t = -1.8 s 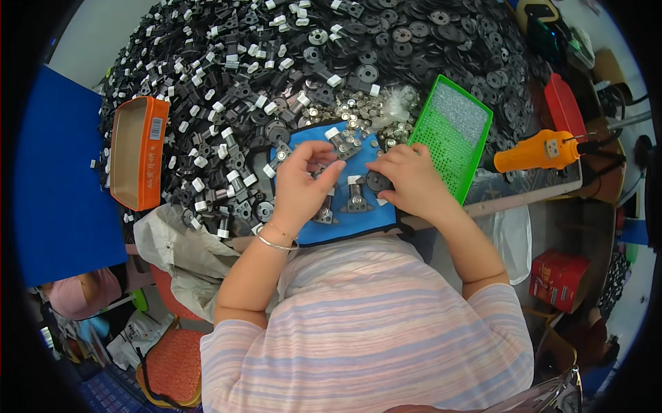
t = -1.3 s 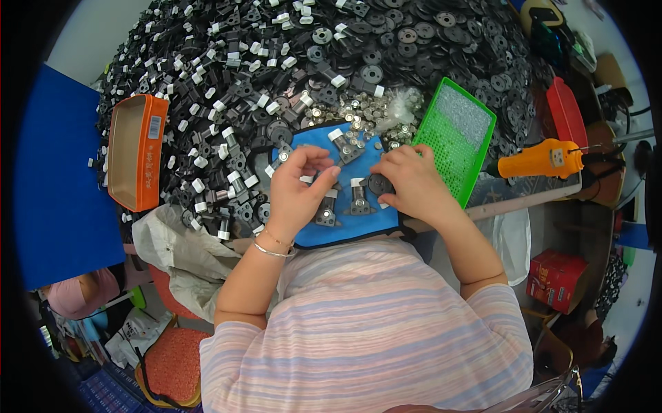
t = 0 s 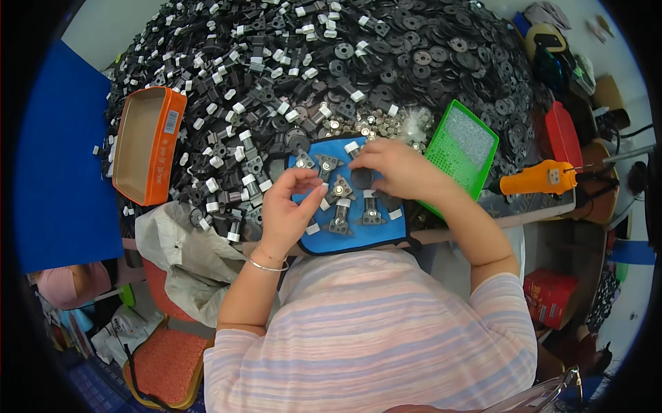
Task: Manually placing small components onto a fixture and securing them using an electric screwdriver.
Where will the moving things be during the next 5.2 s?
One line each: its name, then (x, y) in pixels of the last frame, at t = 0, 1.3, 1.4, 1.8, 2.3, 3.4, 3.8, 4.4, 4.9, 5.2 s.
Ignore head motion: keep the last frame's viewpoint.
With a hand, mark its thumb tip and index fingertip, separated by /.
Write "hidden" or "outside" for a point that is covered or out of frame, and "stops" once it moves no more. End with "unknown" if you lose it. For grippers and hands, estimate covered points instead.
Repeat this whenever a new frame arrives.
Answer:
black plastic disc: (361, 178) (343, 189) stops
black plastic disc: hidden hidden hidden hidden (391, 94) (368, 161) stops
black plastic disc: hidden hidden hidden hidden hidden hidden hidden (391, 88) (398, 87) (347, 155)
left hand: (323, 190)/(315, 176) (328, 207)/(321, 200) (331, 205)/(323, 198) (332, 205)/(322, 200) (326, 210)/(314, 202) (333, 211)/(323, 196) (334, 212)/(325, 197) (328, 212)/(319, 197) (318, 207)/(307, 194) (317, 199)/(305, 187)
right hand: (376, 185)/(356, 167) (347, 205)/(347, 178) (346, 203)/(346, 176) (351, 199)/(347, 172) (390, 104)/(391, 92) (375, 158)/(376, 147) (370, 177)/(365, 149) (386, 101)/(390, 85) (397, 92)/(401, 87) (350, 146)/(346, 138)

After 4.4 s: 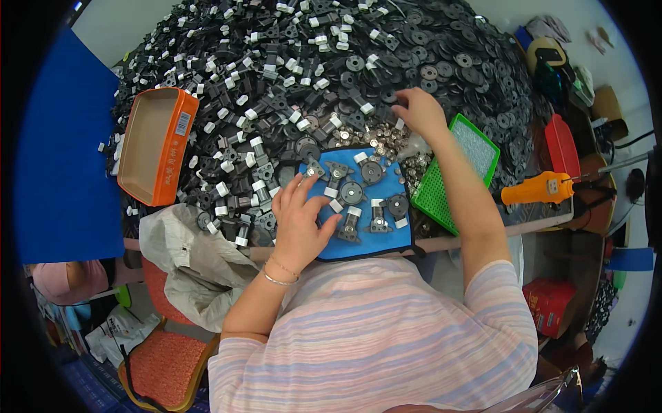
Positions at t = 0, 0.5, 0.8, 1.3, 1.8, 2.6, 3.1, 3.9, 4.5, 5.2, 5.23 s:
black plastic disc: (397, 100) (403, 99) (354, 164) (340, 171) stops
black plastic disc: hidden hidden hidden hidden hidden hidden (310, 148) (306, 171) (308, 170) (316, 174) (316, 174)
left hand: (336, 219)/(327, 204) (326, 214)/(315, 201) (325, 206)/(314, 193) (320, 213)/(311, 201) (326, 210)/(317, 203) (334, 192)/(326, 189) (313, 203)/(302, 203) (301, 196)/(292, 183) (305, 196)/(296, 185) stops
right hand: (392, 112)/(396, 97) (402, 104)/(407, 99) (358, 155)/(354, 148) (343, 170)/(344, 153) (341, 184)/(349, 163) (345, 159)/(348, 137) (320, 156)/(310, 141) (304, 177)/(304, 163) (323, 185)/(313, 160) stops

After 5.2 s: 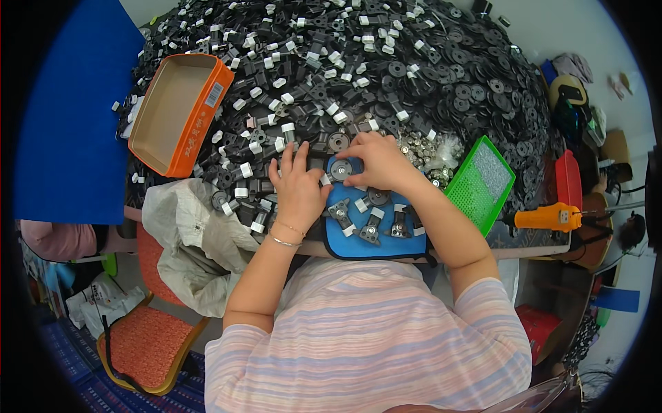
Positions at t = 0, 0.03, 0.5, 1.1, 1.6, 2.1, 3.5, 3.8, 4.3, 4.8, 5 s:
black plastic disc: (338, 142) (338, 142) (338, 142) (338, 142) (339, 142) (339, 143) (342, 212) stops
black plastic disc: hidden hidden hidden hidden hidden hidden (311, 215) (311, 215) (307, 211) (303, 211) (339, 208)
left hand: (328, 189)/(320, 179) (328, 189)/(320, 180) (328, 190)/(322, 179) (328, 190)/(322, 178) (327, 193)/(319, 182) (326, 195)/(319, 181) (310, 205)/(303, 191) (310, 226)/(313, 207) (302, 225)/(310, 203) (308, 220)/(302, 213) (337, 226)/(333, 224)
right hand: (348, 184)/(340, 157) (350, 186)/(341, 158) (353, 183)/(339, 159) (357, 180)/(339, 161) (341, 154)/(339, 134) (349, 153)/(346, 134) (354, 224)/(341, 203) (354, 224)/(341, 200) (359, 218)/(350, 185) (362, 220)/(354, 187) (359, 238)/(350, 197)

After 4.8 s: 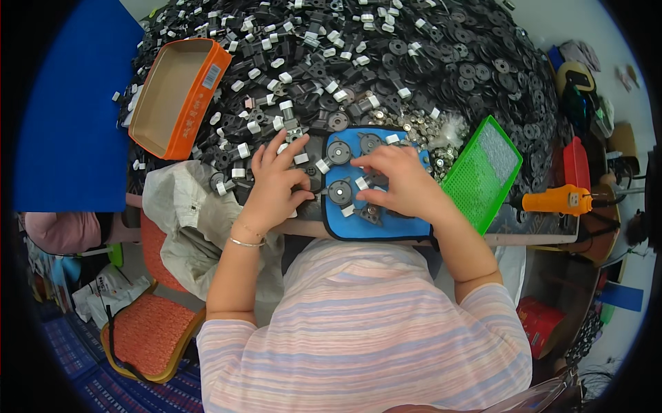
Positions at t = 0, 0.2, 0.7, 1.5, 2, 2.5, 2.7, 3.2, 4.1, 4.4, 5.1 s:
black plastic disc: (302, 190) (338, 186) (370, 194) (372, 212) stops
black plastic disc: hidden hidden hidden hidden hidden hidden hidden (449, 94) (389, 173) (402, 179) (400, 206)
left hand: (307, 200)/(301, 193) (336, 205)/(332, 203) (357, 199)/(369, 185) (345, 193)/(350, 182) (323, 182)/(322, 171) (256, 166)/(250, 156) (267, 172)/(262, 160) (279, 172)/(272, 158) (377, 169)/(376, 177) (389, 178)/(379, 185) (390, 196)/(385, 178)
right hand: (362, 199)/(355, 165) (359, 218)/(349, 174) (374, 219)/(367, 179) (377, 229)/(362, 204) (377, 226)/(363, 203) (383, 227)/(366, 196) (405, 187)/(397, 153) (442, 101)/(446, 95) (393, 195)/(394, 164) (400, 200)/(398, 163) (396, 224)/(406, 200)

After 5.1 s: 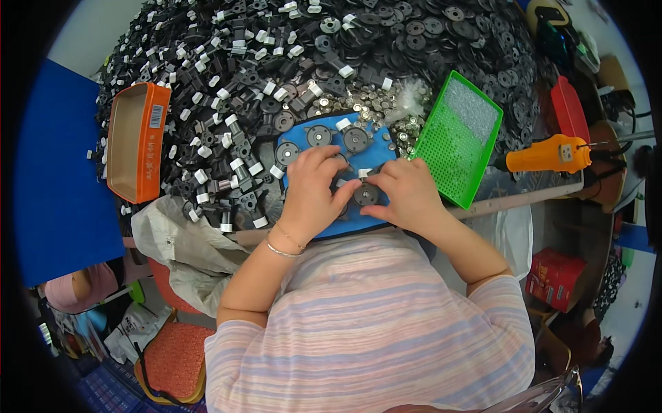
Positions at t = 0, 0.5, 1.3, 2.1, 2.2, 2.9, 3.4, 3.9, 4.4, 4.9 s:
orange electric screwdriver: (548, 154) (548, 154) (548, 154) (548, 154) (548, 154) (548, 154) (551, 157) (550, 164) (520, 158) (520, 153)
black plastic disc: hidden hidden (425, 66) (399, 118) (397, 133) (409, 140) (391, 103) stops
left hand: (354, 186)/(343, 168) (349, 187)/(340, 172) (337, 183)/(328, 169) (355, 124)/(352, 117) (350, 121)/(349, 120) (328, 170)/(323, 158) (384, 193)/(381, 163) stops
right hand: (369, 213)/(375, 185) (370, 215)/(372, 182) (419, 75)/(423, 60) (413, 122)/(412, 116) (405, 152)/(409, 142) (407, 153)/(413, 149) (529, 157)/(583, 164) (523, 154)/(545, 141) (491, 142)/(503, 133) (494, 139)/(505, 130)

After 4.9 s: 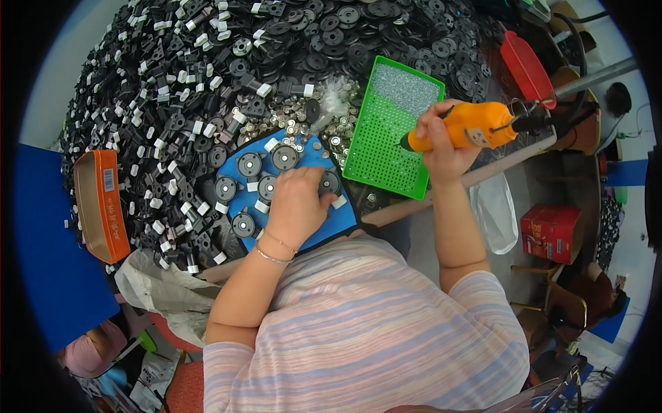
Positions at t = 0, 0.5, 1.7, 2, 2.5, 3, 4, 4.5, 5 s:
orange electric screwdriver: (464, 127) (435, 161) (440, 131) (437, 131) (458, 182) (450, 196) (448, 210) (417, 192) (386, 192)
left hand: (330, 197)/(322, 172) (333, 197)/(324, 178) (332, 197)/(322, 181) (332, 198)/(322, 180) (346, 190)/(338, 181) (338, 190)/(334, 184) (338, 189)/(336, 182) (336, 196)/(330, 168) (334, 198)/(330, 178)
right hand: (429, 120)/(441, 106) (380, 170)/(391, 135) (397, 135)/(406, 113) (392, 137)/(402, 114) (446, 196)/(437, 144) (432, 208)/(431, 156) (429, 218)/(433, 171) (353, 204)/(365, 168) (322, 198)/(334, 172)

